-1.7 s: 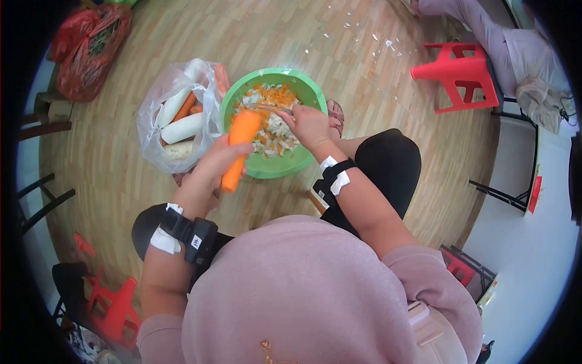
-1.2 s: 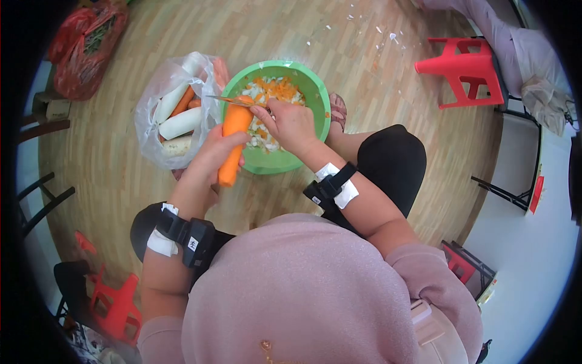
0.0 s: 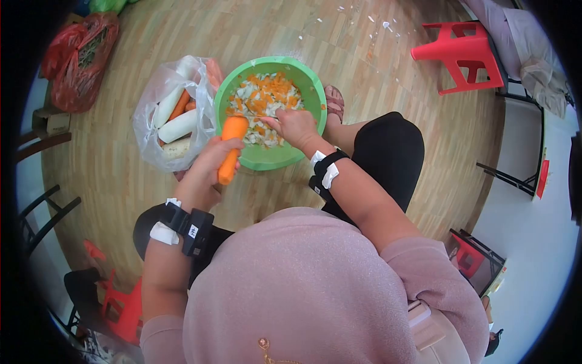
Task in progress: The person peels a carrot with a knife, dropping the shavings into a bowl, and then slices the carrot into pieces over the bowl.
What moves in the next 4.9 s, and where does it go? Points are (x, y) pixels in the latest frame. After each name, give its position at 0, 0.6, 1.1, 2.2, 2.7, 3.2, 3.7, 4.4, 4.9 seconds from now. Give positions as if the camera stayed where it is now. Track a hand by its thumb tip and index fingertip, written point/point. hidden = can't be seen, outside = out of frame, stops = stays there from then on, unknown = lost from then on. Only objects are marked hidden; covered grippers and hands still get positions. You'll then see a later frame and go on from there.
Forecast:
large peeled carrot: (231, 148) (233, 148) (237, 135) (234, 149) stops
paring knife: (256, 117) (253, 117) (259, 73) (236, 104) (245, 93) (239, 101) (249, 90) (235, 112) (232, 118)
left hand: (242, 142)/(236, 143) (244, 144)/(238, 144) (248, 137)/(243, 124) (255, 128)/(249, 117) (254, 131)/(249, 121) (250, 124)/(248, 116) (251, 128)/(249, 124) (245, 118)/(249, 117) (237, 119)/(247, 122)
right hand: (263, 121)/(283, 122) (263, 124)/(282, 131) (257, 96)/(263, 100) (260, 112)/(267, 105) (267, 104)/(276, 99) (264, 109)/(267, 100) (268, 101)/(275, 96) (256, 113)/(258, 103) (258, 115)/(257, 102)

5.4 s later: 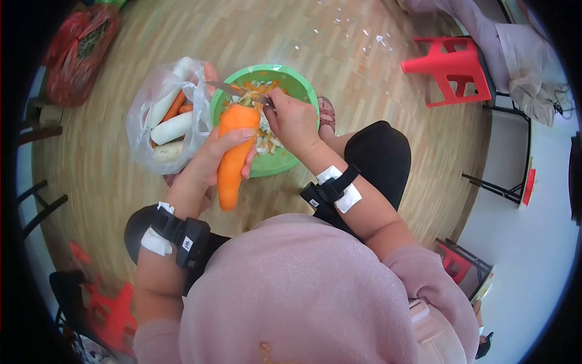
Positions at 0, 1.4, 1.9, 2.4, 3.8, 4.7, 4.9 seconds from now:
large peeled carrot: (235, 154) (227, 144) (227, 153) (233, 151) (222, 152) (235, 149) (237, 150)
paring knife: (246, 94) (230, 123) (237, 107) (254, 91) (231, 121) hidden hidden
left hand: (249, 129)/(254, 135) (247, 134)/(240, 120) (246, 138)/(240, 120) (252, 144)/(244, 123) (239, 148)/(232, 122) (248, 146)/(240, 126) (247, 144)/(241, 129)
right hand: (265, 107)/(270, 100) (252, 126)/(261, 119) (258, 118)/(267, 111) (273, 105)/(282, 103) (252, 127)/(256, 121) (274, 131)/(280, 128) (275, 138)/(279, 137)

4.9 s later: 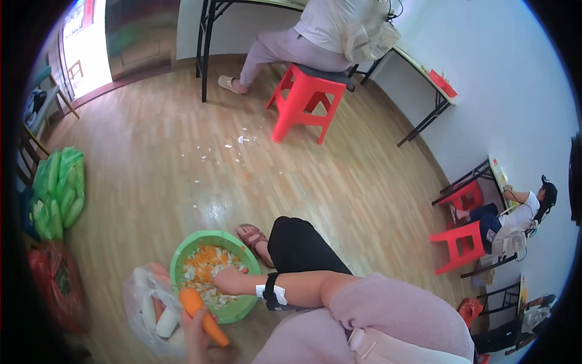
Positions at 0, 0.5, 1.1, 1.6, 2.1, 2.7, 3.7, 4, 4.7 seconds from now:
large peeled carrot: (202, 316) (197, 313) (177, 314) (180, 310) (186, 311) (195, 323) (200, 319) stops
paring knife: hidden hidden (175, 255) (172, 287) (174, 288) (185, 295) (199, 285) (193, 284) (188, 281)
left hand: (203, 309)/(195, 302) (199, 306)/(185, 292) (175, 302)/(157, 290) (176, 295)/(171, 289) (185, 296)/(179, 291) (192, 307)/(190, 306) (201, 305)/(198, 304) (199, 306)/(193, 303) (204, 308)/(198, 305)
right hand: (223, 289)/(226, 285) (218, 286)/(220, 282) (184, 267)/(187, 264) (186, 284)/(184, 277) (187, 281)/(189, 277) (198, 293)/(203, 288) (209, 288)/(213, 287) (201, 286)/(206, 286) (202, 276)/(207, 273)

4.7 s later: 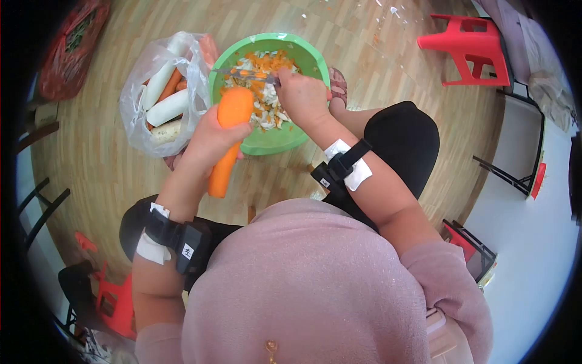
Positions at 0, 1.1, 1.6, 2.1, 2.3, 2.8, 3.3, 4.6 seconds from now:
paring knife: (250, 76) (237, 82) (231, 90) (231, 88) (234, 89) (246, 75) (233, 91) (245, 84)
left hand: (252, 124)/(241, 114) (247, 117)/(235, 102) (247, 121)/(235, 99) (243, 122)/(232, 98) (244, 123)/(232, 103) (248, 121)/(239, 100) (248, 115)/(241, 102) (243, 123)/(240, 107)
right hand: (276, 82)/(286, 84) (257, 96)/(265, 92) (255, 99)/(261, 94) (254, 96)/(259, 93) (254, 96)/(261, 95) (259, 91)/(265, 92) (255, 93)/(262, 91) (257, 97)/(263, 95)

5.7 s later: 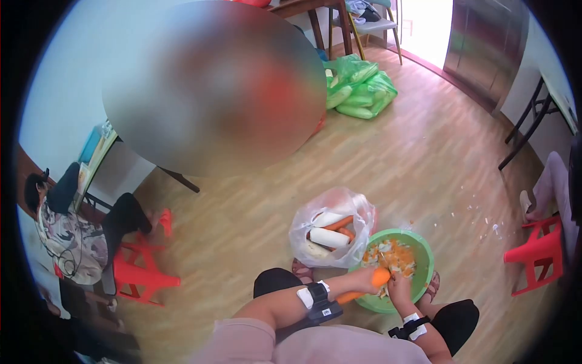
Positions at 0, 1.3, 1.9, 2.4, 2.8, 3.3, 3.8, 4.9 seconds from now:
large peeled carrot: (364, 286) (377, 269) (377, 271) (370, 277) (371, 281) (376, 281) (375, 279) (383, 284)
paring knife: hidden (399, 251) (386, 259) (384, 263) (385, 261) (387, 257) (384, 262) (397, 274)
left hand: (377, 292)/(378, 276) (389, 265)/(388, 258) (390, 265)/(386, 266) (385, 269)/(379, 273) (385, 277)/(380, 277) (390, 278)/(385, 277) (390, 275)/(383, 276) (396, 286)/(392, 284)
right hand: (390, 277)/(393, 278) (394, 264)/(393, 258) (399, 267)/(403, 257) (398, 273)/(403, 264) (404, 287)/(403, 288) (396, 273)/(399, 268) (400, 274)/(402, 272) (400, 287)/(401, 287)

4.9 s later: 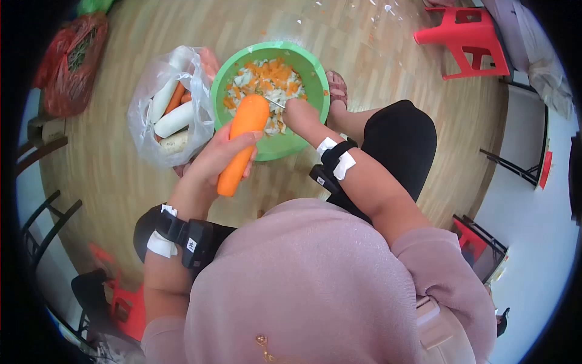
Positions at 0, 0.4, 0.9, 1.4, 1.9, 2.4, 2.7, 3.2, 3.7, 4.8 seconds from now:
large peeled carrot: (242, 144) (240, 139) (231, 138) (222, 141) (220, 144) (226, 141) (226, 142) (226, 144) (233, 149) (233, 150)
paring knife: (275, 102) (257, 57) (242, 69) (225, 107) (232, 104) (245, 97) (226, 114) (227, 112) (243, 95) (249, 96)
left hand: (262, 136)/(258, 132) (255, 126)/(247, 116) (252, 123)/(244, 114) (244, 121)/(238, 109) (241, 122)/(232, 115) (242, 121)/(231, 107) (245, 120)/(234, 109) (244, 121)/(235, 112) (251, 129)/(241, 117) (254, 136)/(242, 120)
right hand: (289, 115)/(291, 113) (252, 79)/(264, 98) (242, 92)/(244, 98) (249, 108)/(243, 92) (257, 108)/(255, 93) (257, 108)/(261, 105) (257, 113)/(251, 95) (260, 112)/(252, 93) (269, 100)/(275, 94) (274, 102)/(277, 97)

